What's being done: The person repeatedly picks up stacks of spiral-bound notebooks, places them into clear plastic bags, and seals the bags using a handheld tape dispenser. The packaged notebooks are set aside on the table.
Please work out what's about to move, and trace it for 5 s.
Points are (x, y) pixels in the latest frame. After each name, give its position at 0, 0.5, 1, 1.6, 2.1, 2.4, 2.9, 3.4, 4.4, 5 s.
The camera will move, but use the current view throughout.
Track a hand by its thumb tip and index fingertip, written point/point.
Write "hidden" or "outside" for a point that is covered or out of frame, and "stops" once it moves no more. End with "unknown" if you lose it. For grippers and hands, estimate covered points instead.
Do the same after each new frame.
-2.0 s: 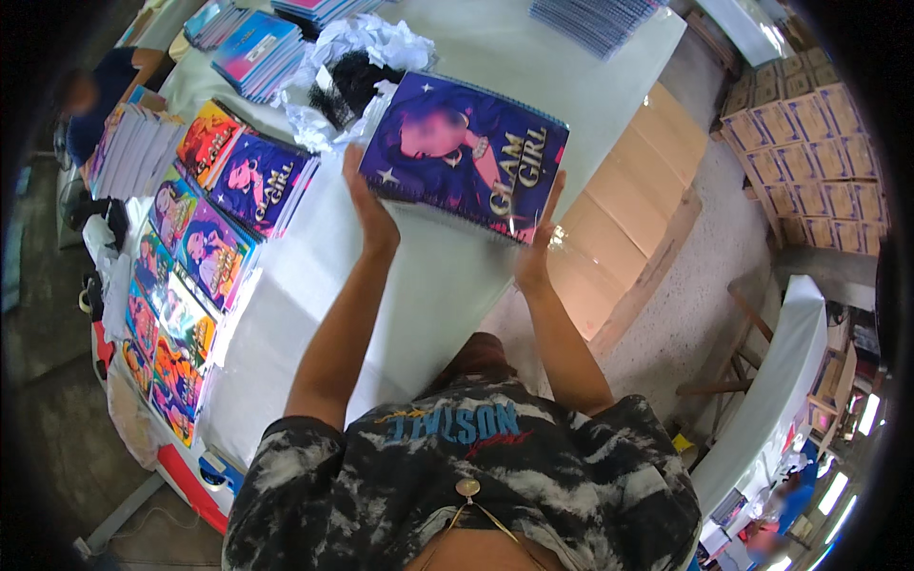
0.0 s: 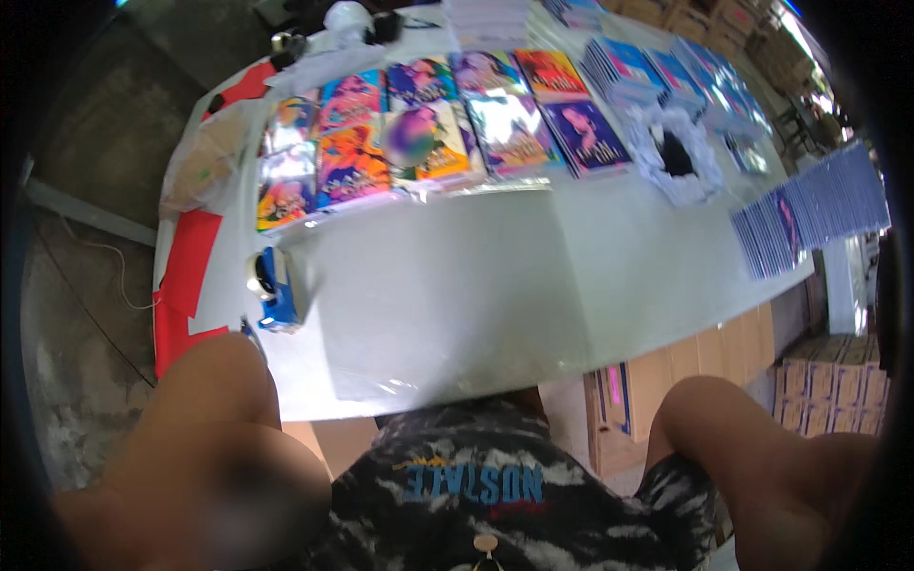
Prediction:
dark purple notebook with blue-pink back: (586, 136) (586, 136) (578, 128) (581, 124) (475, 266) (475, 266) (475, 266) hidden hidden hidden
cream notebook with sunglasses girl: (428, 143) (428, 143) (428, 143) (370, 132) (425, 280) (425, 280) (425, 280) hidden hidden hidden
notebook with orange-haired girl: (353, 164) (353, 164) (353, 164) (353, 164) (353, 164) (360, 165) (292, 194) (347, 234) (425, 293) (425, 293)
violet notebook with purple-haired girl: (511, 134) (511, 134) (511, 134) (511, 134) (511, 134) (514, 130) (508, 128) (447, 280) hidden hidden
pair of orange and pink notebooks: hidden hidden hidden hidden hidden hidden hidden hidden (288, 120) (363, 93)

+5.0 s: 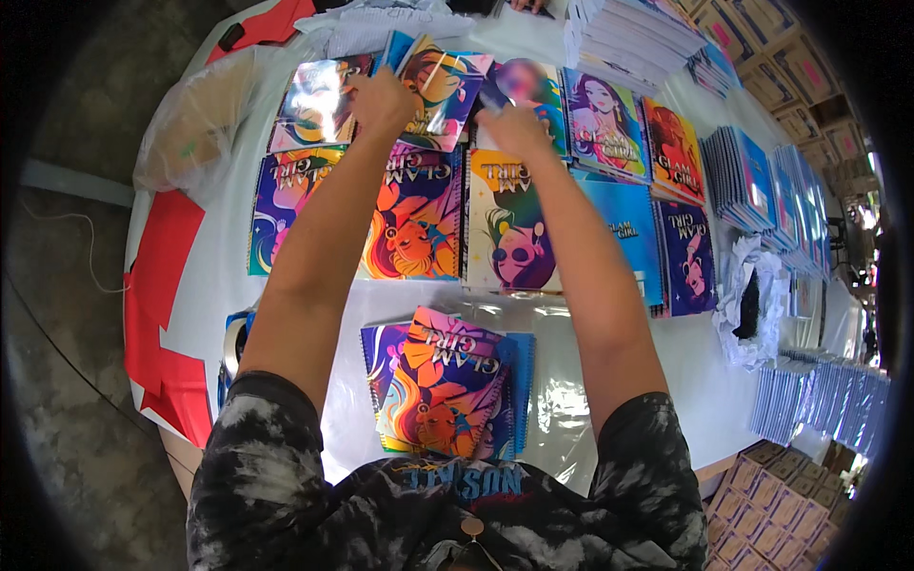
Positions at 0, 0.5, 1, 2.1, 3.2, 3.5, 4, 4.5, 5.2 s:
stack of assorted spiral notebooks: hidden hidden hidden (461, 406) (443, 399) (455, 417) (475, 489) (477, 487) (462, 404)
blue-green Glam Girl notebook: (521, 103) (680, 194) (457, 379) hidden hidden hidden hidden hidden hidden
pair of orange and pink notebooks: (436, 93) (406, 363) (258, 457) (446, 433) hidden hidden hidden hidden hidden
light green Glam Girl notebook: (607, 124) (607, 124) (607, 124) (452, 335) hidden hidden hidden hidden hidden
left hand: (414, 95)/(385, 83) (357, 389)/(347, 377) (226, 455)/(213, 408) (377, 401)/(331, 357) (399, 384)/(356, 354) (446, 410)/(388, 364) (453, 517)/(414, 437) (440, 517)/(420, 433) (431, 434)/(416, 409)
right hand: (475, 135)/(518, 113) (683, 299)/(675, 247) (537, 366)/(500, 372) (596, 254)/(587, 248) (524, 395)/(533, 373) (479, 414)/(484, 387) (484, 502)/(538, 435) (492, 513)/(540, 440) (481, 437)/(498, 416)

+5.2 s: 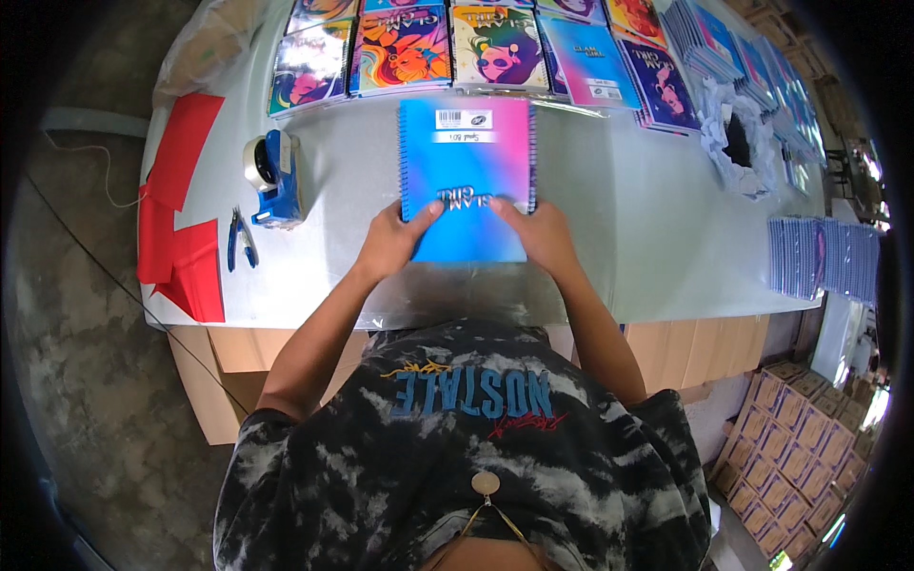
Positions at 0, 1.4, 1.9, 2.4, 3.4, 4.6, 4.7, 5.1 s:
clear plastic wrapping sheet: (464, 243) (481, 223) (470, 217) (467, 210) (471, 209) (465, 209) stops
left hand: (438, 205)/(425, 213) (362, 244)/(362, 246) (410, 203)/(410, 211) (477, 227)/(475, 178) (290, 212)/(272, 199) (395, 193)/(355, 188) (394, 165)/(382, 169) (397, 203)/(375, 156)
right hand: (490, 209)/(506, 211) (588, 216)/(589, 219) (537, 195)/(542, 201) (473, 195)/(477, 203) (452, 217)/(459, 217) (462, 193)/(496, 111) (477, 179)/(528, 130) (487, 212)/(535, 138)

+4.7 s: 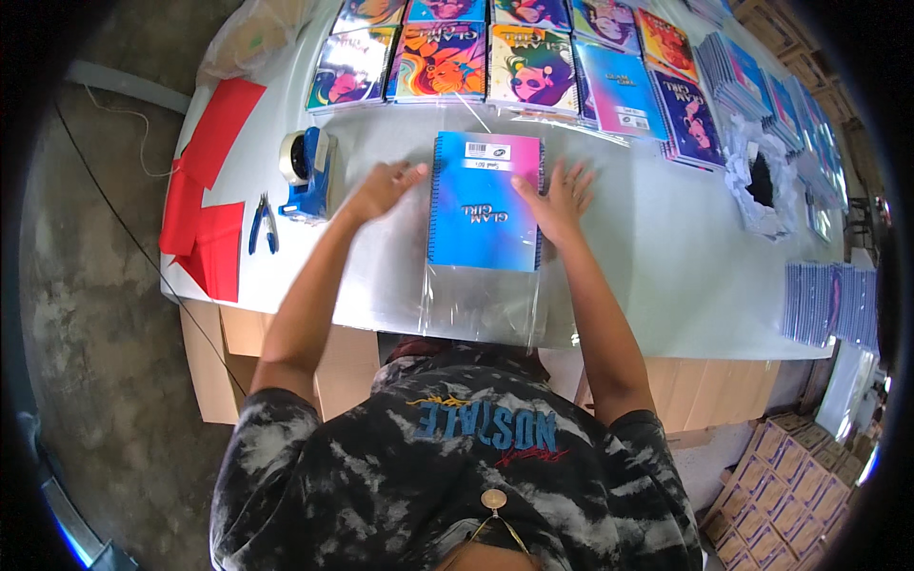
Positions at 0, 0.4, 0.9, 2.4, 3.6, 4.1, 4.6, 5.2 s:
stack of assorted spiral notebooks: (486, 200) (481, 191) (472, 204) (516, 178) (508, 189) (511, 183) (505, 183) (479, 172)
clear plastic wrapping sheet: (486, 221) (480, 220) (471, 227) (513, 185) (504, 199) (509, 194) (503, 193) (473, 174)
left hand: (425, 171)/(413, 175) (420, 204)/(406, 158) (398, 150)/(430, 159) (531, 209)/(505, 132) (299, 177)/(309, 189) (268, 172)/(291, 174) (493, 204)/(487, 239) (394, 193)/(411, 152)
right hand: (504, 195)/(559, 153) (505, 223)/(560, 158) (532, 177)/(527, 167) (513, 208)/(520, 164) (524, 196)/(520, 195) (524, 195)/(520, 195) (516, 211)/(508, 175) (543, 224)/(575, 149)

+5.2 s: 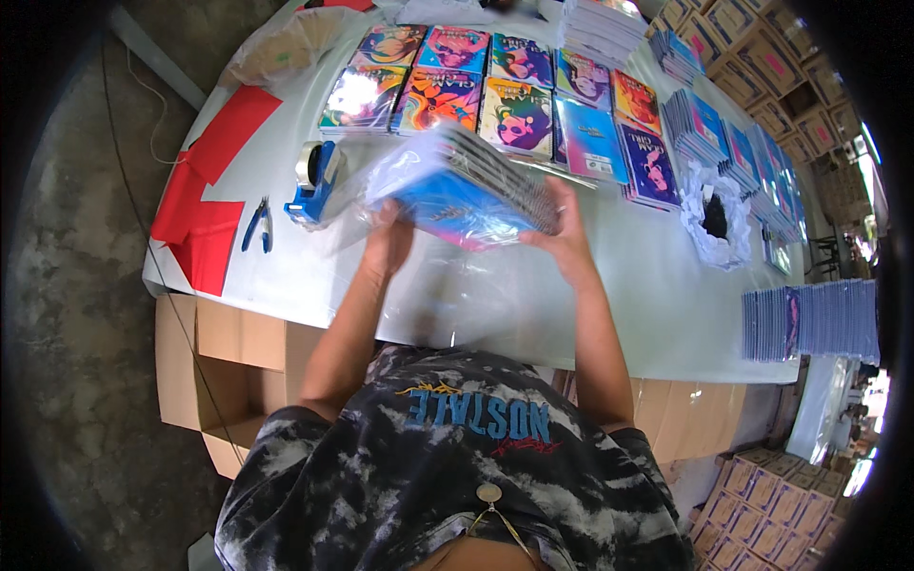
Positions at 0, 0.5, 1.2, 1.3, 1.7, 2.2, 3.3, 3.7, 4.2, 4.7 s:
stack of assorted spiral notebooks: (464, 188) (482, 211) (480, 197) (481, 198) (493, 196) (501, 196) (469, 203) (467, 205) (470, 273) (762, 293)
clear plastic wrapping sheet: (457, 193) (490, 197) (474, 186) (474, 191) (473, 188) (472, 197) (476, 205) (468, 208) (470, 277) (748, 286)
left hand: (390, 201)/(405, 172) (371, 71)/(389, 56) (462, 209)/(465, 191) (484, 213)/(485, 189) (448, 140)/(456, 100) (470, 202)/(485, 191) (272, 210)/(278, 217) (475, 236)/(464, 265) (424, 236)/(446, 259) (736, 253)/(728, 246)
right hand: (514, 236)/(542, 177) (596, 100)/(585, 102) (513, 168)/(532, 137) (529, 199)/(545, 175) (466, 226)/(462, 197) (488, 213)/(503, 190) (491, 226)/(492, 237) (486, 233)/(488, 193) (493, 325)/(476, 288) (626, 387)/(651, 379)

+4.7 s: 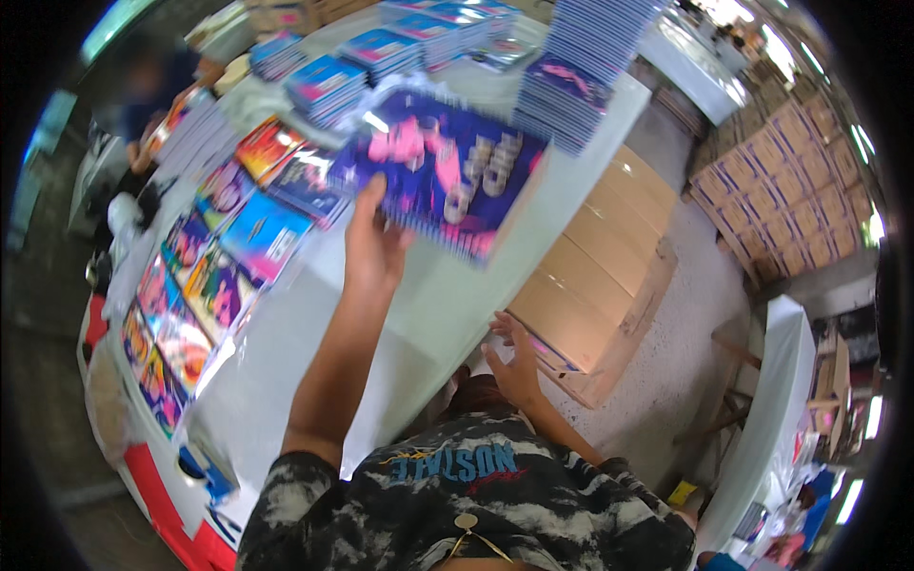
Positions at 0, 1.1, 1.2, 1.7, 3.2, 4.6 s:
stack of assorted spiral notebooks: (440, 168) (571, 76) stops
clear plastic wrapping sheet: (440, 168) (564, 67) (564, 67) (564, 67) hidden hidden
dark purple notebook with blue-pink back: (307, 183) (368, 178) (397, 177) (430, 249) (310, 386) hidden
notebook with blue-pink back: (264, 236) (264, 236) (264, 236) (233, 223) hidden hidden
notebook with orange-haired girl: (185, 351) (185, 351) (185, 351) (185, 351) (280, 412) hidden
cream notebook with sunglasses girl: (219, 290) (219, 290) (219, 290) (219, 290) (221, 298) (329, 409)
left hand: (380, 181)/(385, 172) (375, 205)/(372, 201) (386, 204)/(386, 202) (236, 219)/(233, 226) (332, 449)/(306, 424) (150, 331)/(138, 327)
right hand: (488, 349)/(499, 315) (458, 197)/(457, 169) (452, 197)/(450, 170) (462, 242)/(459, 231) (226, 300)/(231, 263) (202, 251)/(208, 217)

